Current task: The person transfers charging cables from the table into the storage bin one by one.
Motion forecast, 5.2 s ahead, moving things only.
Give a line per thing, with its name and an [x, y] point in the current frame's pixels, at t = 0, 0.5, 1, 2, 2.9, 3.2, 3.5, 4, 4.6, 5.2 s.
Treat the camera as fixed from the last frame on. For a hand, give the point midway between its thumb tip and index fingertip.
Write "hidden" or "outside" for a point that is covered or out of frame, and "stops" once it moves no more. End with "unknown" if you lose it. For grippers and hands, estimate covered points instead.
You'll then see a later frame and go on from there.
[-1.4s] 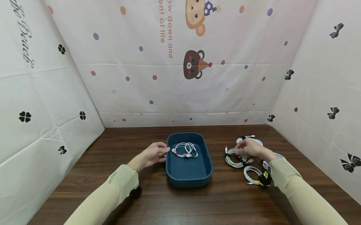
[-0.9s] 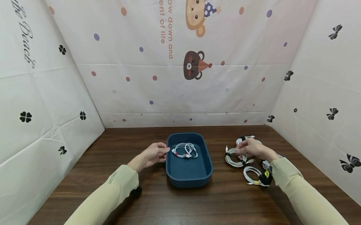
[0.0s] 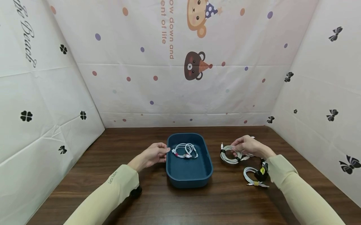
coiled off-white cable with two black ties: [231, 154] [228, 152] [226, 150] [220, 147] [211, 147] [207, 147] [204, 148] [198, 149] [192, 151] [187, 153]
right hand: [234, 150] [231, 147] [229, 144] [222, 142] [213, 141] [209, 142] [206, 142] [200, 142] [192, 144] [187, 147]

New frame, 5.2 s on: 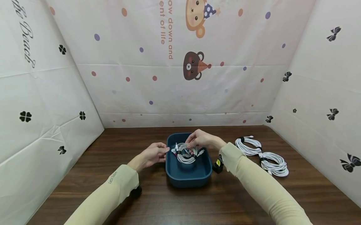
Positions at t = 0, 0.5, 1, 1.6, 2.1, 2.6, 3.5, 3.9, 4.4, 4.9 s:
coiled off-white cable with two black ties: [187, 153] [186, 153] [186, 152] [183, 154] [182, 155] [181, 157] stops
right hand: [187, 146] [187, 146] [186, 145] [183, 147] [182, 148] [180, 150] [182, 144] [188, 138] [199, 135] [212, 136]

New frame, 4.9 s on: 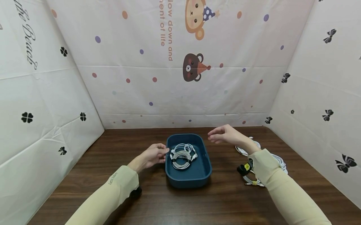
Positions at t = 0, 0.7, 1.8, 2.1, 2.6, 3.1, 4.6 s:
right hand: [211, 137] [220, 139] [234, 148] [238, 151] [243, 157] [245, 164] [249, 172]

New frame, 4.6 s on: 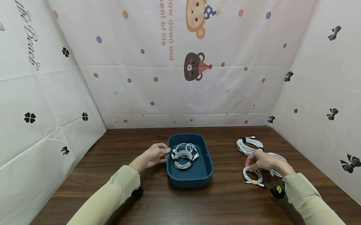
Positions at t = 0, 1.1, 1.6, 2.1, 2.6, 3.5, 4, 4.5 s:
small coiled white cable with yellow tie: [253, 175] [247, 169] [245, 166] [243, 164] [239, 161] [235, 157] [232, 156] [231, 155]
right hand: [251, 172] [248, 165] [246, 162] [243, 159] [240, 157] [236, 153] [234, 151] [232, 149]

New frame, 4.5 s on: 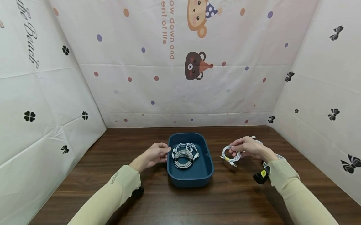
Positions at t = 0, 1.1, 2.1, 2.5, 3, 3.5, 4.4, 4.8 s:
small coiled white cable with yellow tie: [231, 154] [227, 151] [219, 147] [216, 147] [209, 146] [205, 148] [199, 152] [198, 154]
right hand: [232, 149] [229, 145] [221, 143] [217, 142] [210, 141] [205, 142] [198, 146] [196, 148]

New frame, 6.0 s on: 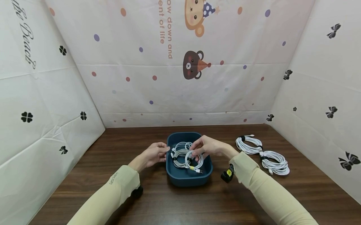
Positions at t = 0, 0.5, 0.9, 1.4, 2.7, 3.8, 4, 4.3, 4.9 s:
right hand: [192, 155] [194, 146] [208, 134] [215, 133] [232, 133] [247, 136] [248, 137] [250, 139] [251, 142]

